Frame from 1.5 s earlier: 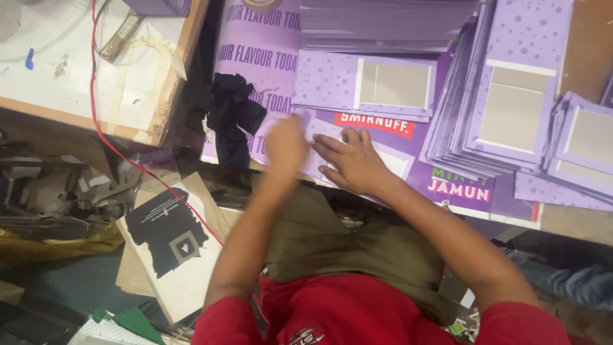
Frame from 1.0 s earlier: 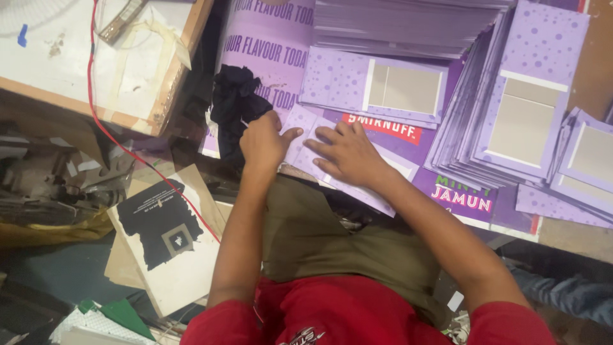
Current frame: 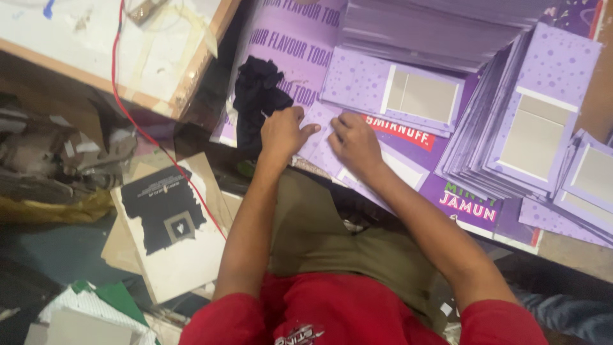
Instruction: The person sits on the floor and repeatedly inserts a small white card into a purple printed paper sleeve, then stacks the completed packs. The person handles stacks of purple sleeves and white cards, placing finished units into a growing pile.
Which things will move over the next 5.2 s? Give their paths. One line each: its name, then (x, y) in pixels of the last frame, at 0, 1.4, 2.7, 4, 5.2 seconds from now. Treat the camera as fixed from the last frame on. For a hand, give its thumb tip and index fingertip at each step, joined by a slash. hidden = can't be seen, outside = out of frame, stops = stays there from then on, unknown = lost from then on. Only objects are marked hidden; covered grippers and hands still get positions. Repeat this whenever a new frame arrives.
purple dotted sleeve with white panel: (356, 160) (356, 158) (390, 84) (402, 102) hidden
small stack of purple sleeves: (391, 91) (391, 91) (390, 93) (401, 105) (371, 153)
left hand: (320, 125)/(301, 121) (319, 126)/(298, 125) (359, 62)/(340, 61) (361, 78)/(353, 62) (317, 128)/(321, 119)
right hand: (332, 131)/(334, 119) (333, 131)/(334, 119) (401, 129)/(426, 69) (366, 248)/(357, 233) (465, 168)/(456, 168)

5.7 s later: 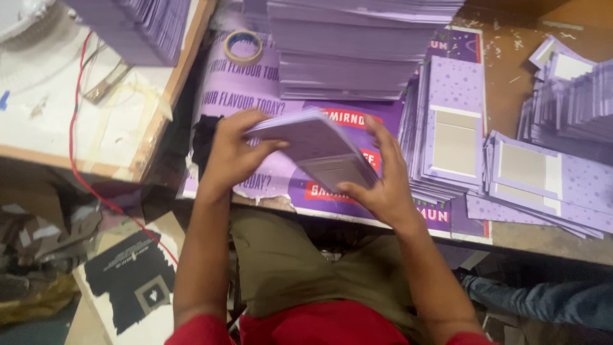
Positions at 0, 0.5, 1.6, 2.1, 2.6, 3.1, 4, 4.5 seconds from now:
small stack of purple sleeves: (316, 146) (361, 174) (361, 98) outside outside outside hidden hidden
left hand: (285, 147)/(281, 128) (320, 178)/(319, 160) (328, 112)/(300, 68) outside outside outside (335, 258)/(344, 248) (324, 262)/(324, 256)
right hand: (344, 178)/(370, 134) (356, 167)/(351, 168) (420, 120)/(441, 92) outside outside (388, 96)/(407, 73) (314, 282)/(320, 277) (320, 283)/(324, 278)

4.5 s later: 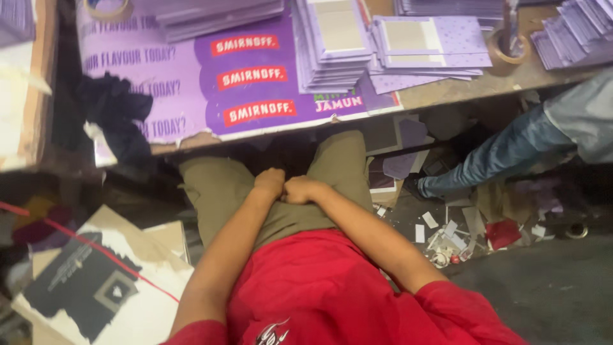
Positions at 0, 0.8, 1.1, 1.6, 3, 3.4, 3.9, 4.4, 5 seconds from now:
black cloth: (117, 115) (117, 115) (117, 115) (117, 115) (117, 115) (117, 115) (117, 115) (174, 80) (223, 98)
purple dotted sleeve with grey panel: (335, 14) (335, 14) (335, 14) (335, 14) (347, 5) outside (253, 81) (244, 102) (252, 98)
left hand: (281, 185)/(280, 180) (288, 178)/(287, 175) (287, 174)/(286, 175) (286, 171)/(285, 170) (296, 186)/(293, 182) (291, 179)/(290, 174) (146, 105)/(152, 105) (175, 62)/(159, 39) (221, 67)/(213, 51)
right hand: (282, 201)/(287, 198) (287, 194)/(293, 193) (287, 192)/(292, 191) (284, 189)/(290, 188) (332, 41)/(359, 33) (331, 37)/(346, 41) (291, 124)/(271, 63) (246, 114)/(248, 76) (245, 110)/(252, 58)

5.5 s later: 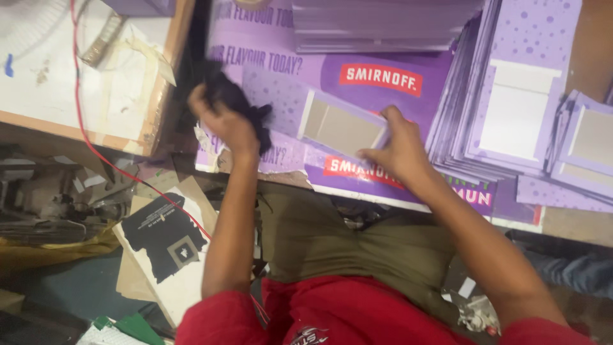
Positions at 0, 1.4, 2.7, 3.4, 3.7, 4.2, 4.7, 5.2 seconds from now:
black cloth: (233, 105) (220, 112) stops
purple dotted sleeve with grey panel: (316, 117) (340, 136) (339, 145) (307, 99) (319, 93) (325, 86) (331, 89) (331, 89)
purple dotted sleeve with grey panel: hidden hidden hidden hidden hidden hidden (493, 96) (511, 106)
bunch of purple sleeves with white panels: (525, 86) (525, 86) (525, 86) (525, 86) (508, 86) (512, 81) (539, 99) (525, 109)
left hand: (215, 92)/(201, 79) (326, 134)/(287, 89) (288, 135)/(279, 122) (264, 103)/(256, 84) (273, 97)/(248, 69) (277, 90)/(260, 72) (472, 132)/(461, 110) (522, 107)/(512, 83)
right hand: (360, 152)/(380, 118) (348, 187)/(350, 148) (322, 169)/(312, 138) (388, 137)/(417, 103) (454, 127)/(534, 92) (479, 121)/(512, 102) (557, 112)/(543, 114) (512, 144)/(510, 106)

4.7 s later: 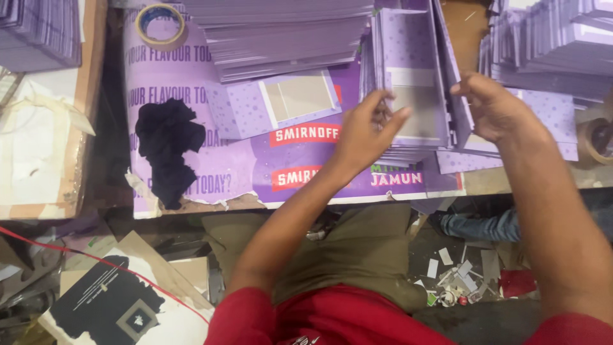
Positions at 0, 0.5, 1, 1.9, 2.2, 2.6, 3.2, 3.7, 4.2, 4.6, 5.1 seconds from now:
black cloth: (167, 146) (167, 146) (167, 146) (172, 121) (272, 166) (152, 205) (289, 151) (181, 158) (182, 178) stops
purple dotted sleeve with grey panel: (414, 81) (431, 86) (377, 111) (296, 173) (305, 184) (310, 165) (284, 179) (301, 152) (283, 176) (313, 173) (280, 181)
bunch of purple sleeves with white panels: (452, 77) (444, 87) (435, 73) (423, 72) stops
left hand: (406, 115)/(393, 99) (439, 85)/(426, 68) (353, 123)/(353, 95) (180, 138)/(165, 119) (292, 182)/(290, 172) (154, 196)/(140, 188) (289, 173)/(285, 164) (183, 166)/(170, 159) (276, 173)/(220, 134) (288, 170)/(276, 121) (238, 182)/(217, 161)
right hand: (468, 84)/(458, 88) (441, 117)/(431, 87) (419, 118)/(442, 83) (346, 173)/(345, 154) (348, 177)/(347, 158) (366, 174)/(367, 170) (342, 187)/(333, 183) (359, 174)/(357, 163) (303, 199)/(295, 174) (305, 198)/(293, 182) (292, 190)/(279, 176)

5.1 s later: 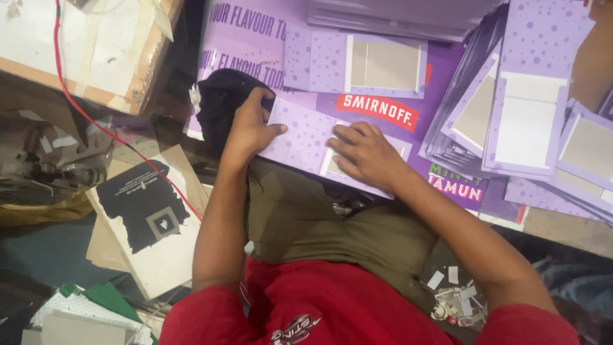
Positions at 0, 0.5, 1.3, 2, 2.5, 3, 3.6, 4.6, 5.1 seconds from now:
left hand: (285, 130)/(272, 101) (293, 124)/(287, 103) (292, 120)/(285, 104) (274, 118)/(268, 107) (282, 115)/(274, 103) (282, 123)/(273, 105) (288, 125)/(282, 111) (278, 122)/(276, 109) (278, 124)/(278, 108)
right hand: (338, 161)/(331, 141) (337, 145)/(334, 126) (339, 140)/(335, 120) (340, 141)/(334, 118) (338, 142)/(333, 120) (329, 164)/(320, 151) (331, 172)/(322, 155) (331, 180)/(317, 167) (331, 183)/(315, 170)

